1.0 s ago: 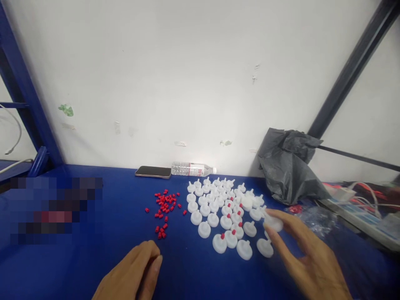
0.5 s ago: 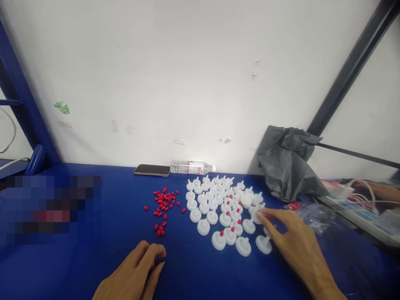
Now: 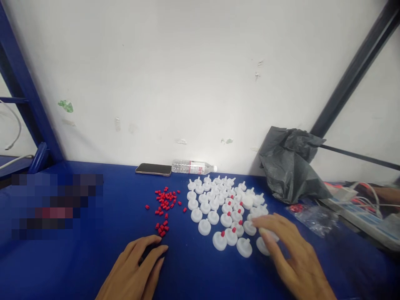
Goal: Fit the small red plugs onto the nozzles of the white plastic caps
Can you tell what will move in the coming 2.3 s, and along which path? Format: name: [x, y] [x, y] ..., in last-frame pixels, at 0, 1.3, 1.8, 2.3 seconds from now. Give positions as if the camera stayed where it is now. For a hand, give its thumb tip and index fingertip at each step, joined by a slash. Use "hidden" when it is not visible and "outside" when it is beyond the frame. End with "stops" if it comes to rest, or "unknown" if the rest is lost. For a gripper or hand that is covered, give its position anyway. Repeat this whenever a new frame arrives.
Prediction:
white plastic nozzle cap: [231, 237] hidden hidden [238, 253]
small red plug: [234, 230] hidden hidden [160, 246]

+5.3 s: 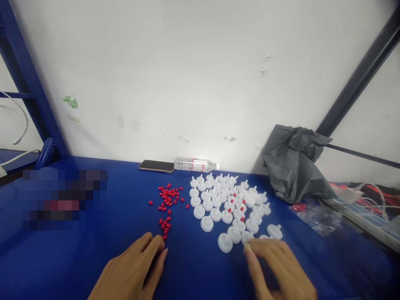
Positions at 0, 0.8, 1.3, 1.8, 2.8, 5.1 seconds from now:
white plastic nozzle cap: [239, 224] hidden hidden [246, 221] [236, 227] [236, 227]

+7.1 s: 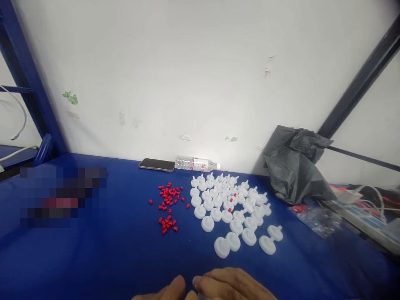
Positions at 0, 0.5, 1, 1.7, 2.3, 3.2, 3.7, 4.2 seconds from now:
white plastic nozzle cap: hidden hidden hidden [228, 205] [228, 205] [228, 204] [198, 283] [231, 197]

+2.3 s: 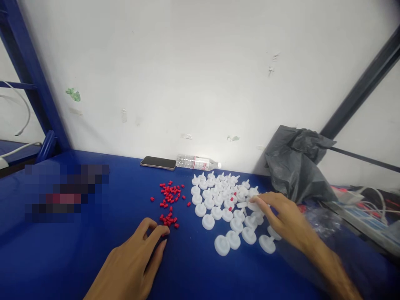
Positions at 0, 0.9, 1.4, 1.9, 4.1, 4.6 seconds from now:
white plastic nozzle cap: [229, 203] [229, 202] [198, 279] [232, 196] hidden hidden
right hand: [258, 199]/[248, 203] [238, 211]/[226, 202] [204, 298]/[177, 288] [233, 198]/[225, 195] [240, 191]/[231, 185] [238, 219]/[227, 213]

